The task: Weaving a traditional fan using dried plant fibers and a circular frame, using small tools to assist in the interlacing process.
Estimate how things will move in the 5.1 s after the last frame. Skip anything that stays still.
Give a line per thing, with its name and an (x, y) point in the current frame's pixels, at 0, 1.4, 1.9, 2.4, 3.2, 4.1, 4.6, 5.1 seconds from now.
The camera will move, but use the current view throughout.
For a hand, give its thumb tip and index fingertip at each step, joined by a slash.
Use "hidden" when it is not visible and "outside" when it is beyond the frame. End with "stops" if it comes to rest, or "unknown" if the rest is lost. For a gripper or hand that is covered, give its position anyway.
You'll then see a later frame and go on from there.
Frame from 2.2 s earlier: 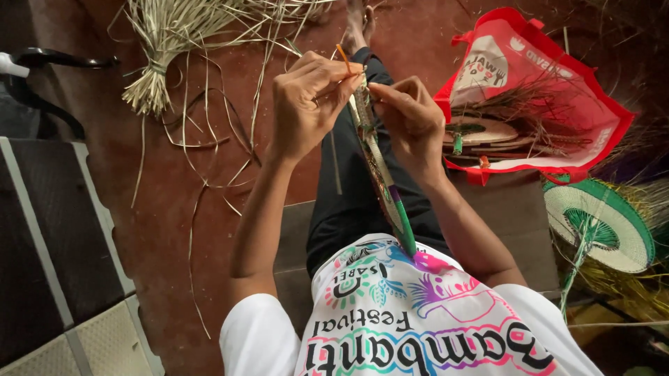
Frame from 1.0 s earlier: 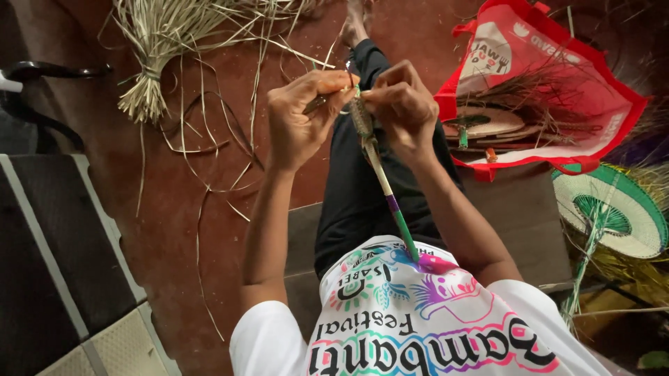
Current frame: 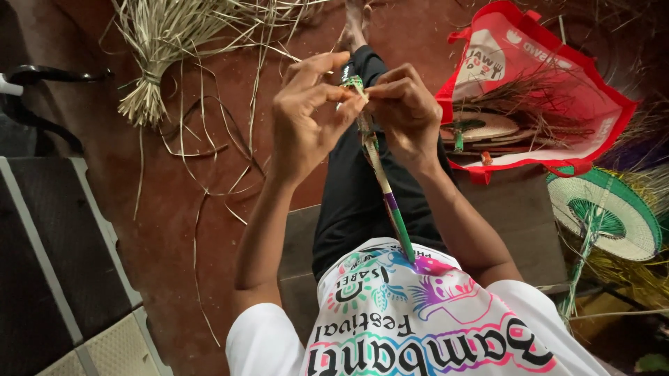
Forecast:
left hand: (363, 101)/(354, 103) (348, 88)/(335, 88) (352, 90)/(341, 91) (357, 94)/(352, 94) (353, 93)/(348, 90) (356, 94)/(347, 91) (360, 95)/(349, 93) (357, 96)/(347, 98)
right hand: (365, 106)/(369, 99) (369, 99)/(369, 100) (371, 110)/(369, 106) (365, 100)/(370, 98) (369, 129)/(376, 130) (373, 119)/(366, 97) (375, 116)/(367, 99) (367, 113)/(365, 100)

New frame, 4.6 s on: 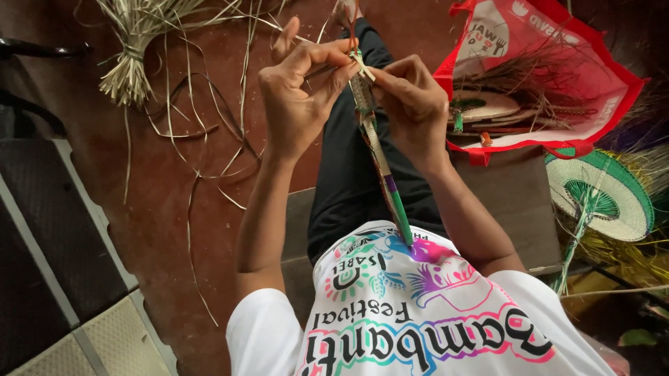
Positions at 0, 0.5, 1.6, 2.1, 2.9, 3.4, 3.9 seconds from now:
left hand: (358, 70)/(347, 68) (355, 71)/(344, 73) (374, 96)/(367, 99) (351, 64)/(342, 67) stops
right hand: (374, 94)/(366, 75) (366, 89)/(364, 75) (361, 80)/(358, 71) (359, 76)/(357, 75) (361, 89)/(359, 80) (353, 73)/(360, 70) (361, 104)/(369, 104)

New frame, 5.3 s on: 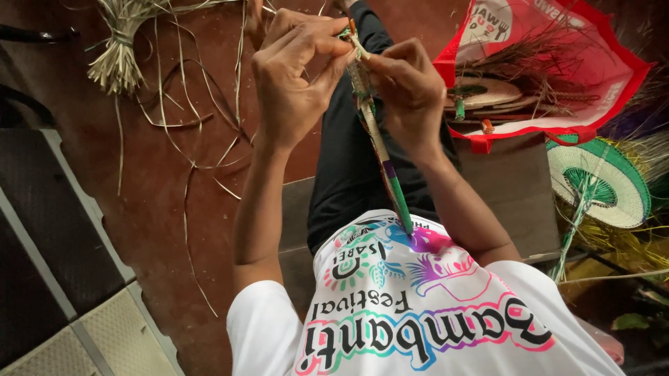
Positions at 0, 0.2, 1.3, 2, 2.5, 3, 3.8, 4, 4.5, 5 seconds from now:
left hand: (354, 52)/(348, 50) (355, 52)/(347, 50) (345, 53)/(335, 51) (341, 44)/(333, 66) (360, 66)/(351, 73) (364, 77)/(360, 84) (352, 46)/(340, 56) (348, 46)/(338, 51) (339, 47)/(332, 54) (336, 47)/(330, 53)
right hand: (371, 79)/(362, 62) (366, 69)/(367, 63) (356, 71)/(360, 63) (354, 66)/(357, 61) (355, 68)/(357, 60) (358, 68)/(358, 60) (355, 69)/(358, 61) (356, 70)/(359, 64) (354, 81)/(357, 75) (356, 83)/(358, 77)

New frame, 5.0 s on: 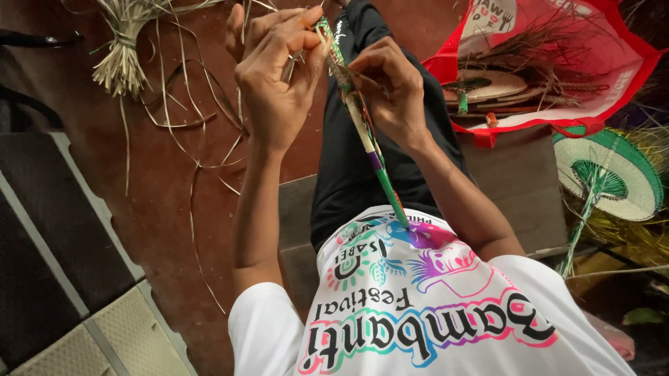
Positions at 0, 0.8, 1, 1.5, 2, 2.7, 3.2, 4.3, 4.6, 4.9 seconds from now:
round woven fan with green, purple and cream rim: (366, 131) (364, 129) (367, 130) (370, 130) (369, 128) (378, 133) (391, 133) (410, 127) stops
left hand: (329, 43)/(323, 49) (332, 39)/(322, 46) (338, 44)/(332, 50) (346, 48)/(341, 52) (345, 43)/(331, 53) (358, 42)/(358, 4) (391, 41)/outside (432, 2)/outside (432, 1)/outside (427, 1)/outside
right hand: (352, 80)/(353, 73) (353, 76)/(358, 71) (346, 73)/(356, 59) (344, 56)/(353, 58) (359, 78)/(369, 81) (375, 80)/(384, 84) (399, 80)/(407, 82) (436, 44)/(438, 10) stops

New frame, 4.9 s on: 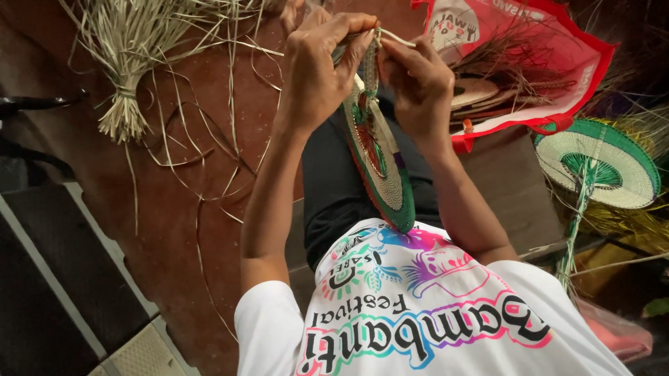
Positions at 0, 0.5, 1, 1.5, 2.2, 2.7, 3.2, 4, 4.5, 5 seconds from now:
round woven fan with green, purple and cream rim: (377, 144) (374, 147) (376, 148) (371, 146) (366, 147) (364, 147) (368, 146) (370, 145) stops
left hand: (372, 36)/(375, 22) (378, 19)/(351, 37) (373, 65)/(364, 73) (362, 17)/(348, 20) (344, 15)/(343, 8) (342, 21)/(339, 21) (361, 43)/(352, 47) (359, 47)/(350, 42) (358, 42)/(359, 25) (360, 44)/(360, 28)
right hand: (388, 68)/(381, 40) (371, 61)/(373, 51) (371, 62)/(371, 51) (367, 64)/(366, 55) (356, 62)/(362, 59) (356, 63)/(363, 59) (355, 74)/(364, 58) (363, 100)/(373, 101) (366, 94)/(363, 89) (369, 77)/(366, 77)

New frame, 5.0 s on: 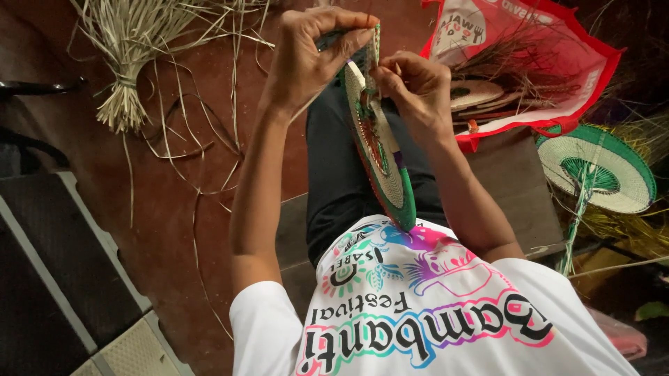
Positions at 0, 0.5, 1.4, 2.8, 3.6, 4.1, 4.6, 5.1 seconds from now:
round woven fan with green, purple and cream rim: (379, 140) (377, 141) (379, 141) (371, 149) (369, 149) (369, 148) stops
left hand: (371, 39)/(372, 23) (368, 39)/(370, 23) (374, 37)/(375, 24) (352, 62)/(348, 54) (353, 76)/(344, 85) (359, 88)/(351, 94) (349, 52)/(336, 54) (348, 47)/(338, 52)
right hand: (379, 73)/(375, 73) (392, 78)/(391, 77) (388, 78)/(382, 48) (361, 80)/(361, 72) (353, 81)/(352, 71) (350, 80)/(351, 70) (354, 75)/(355, 66) (357, 72)/(359, 67)

